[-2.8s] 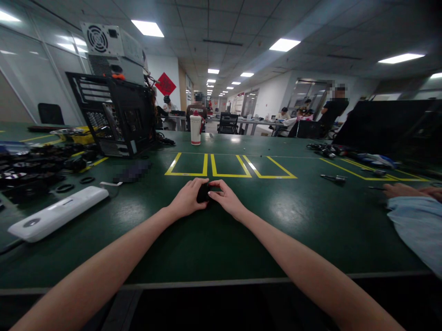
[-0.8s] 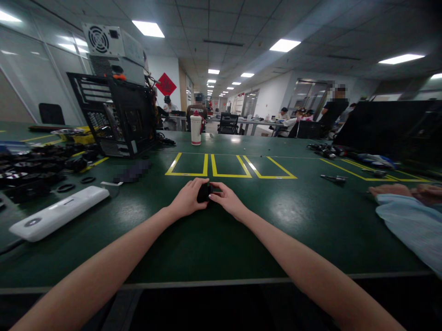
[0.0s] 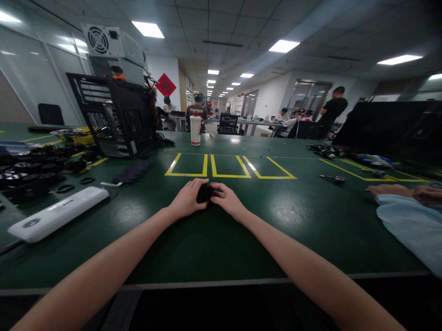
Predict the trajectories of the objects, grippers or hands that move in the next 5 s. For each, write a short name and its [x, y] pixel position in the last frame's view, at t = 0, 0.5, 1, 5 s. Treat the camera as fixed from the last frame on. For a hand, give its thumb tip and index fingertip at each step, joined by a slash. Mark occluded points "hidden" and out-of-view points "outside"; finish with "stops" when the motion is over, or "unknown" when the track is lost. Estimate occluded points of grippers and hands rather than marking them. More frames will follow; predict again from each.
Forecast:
black cylindrical lens barrel: [203, 192] [202, 191] [198, 188] [143, 227]
black lens ring: [210, 191] [209, 192] [215, 200] hidden
left hand: [206, 202]/[209, 182] [207, 200]/[207, 181] [205, 193]/[200, 180] [149, 230]/[154, 213]
right hand: [211, 198]/[209, 186] [212, 195]/[211, 186] [209, 213]/[211, 190] [251, 225]/[243, 215]

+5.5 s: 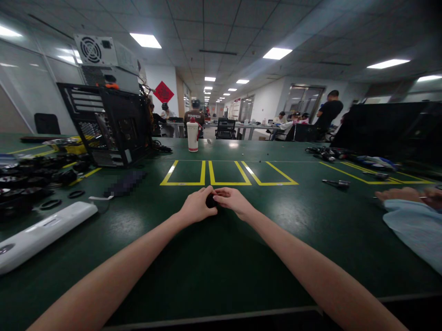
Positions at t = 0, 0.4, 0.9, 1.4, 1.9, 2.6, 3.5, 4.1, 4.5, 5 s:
left hand: [217, 209]/[216, 197] [216, 210]/[215, 191] [216, 214]/[215, 191] [217, 216]/[216, 192] stops
right hand: [213, 197]/[212, 192] [213, 199]/[212, 195] [217, 202]/[215, 197] [216, 208]/[214, 197] stops

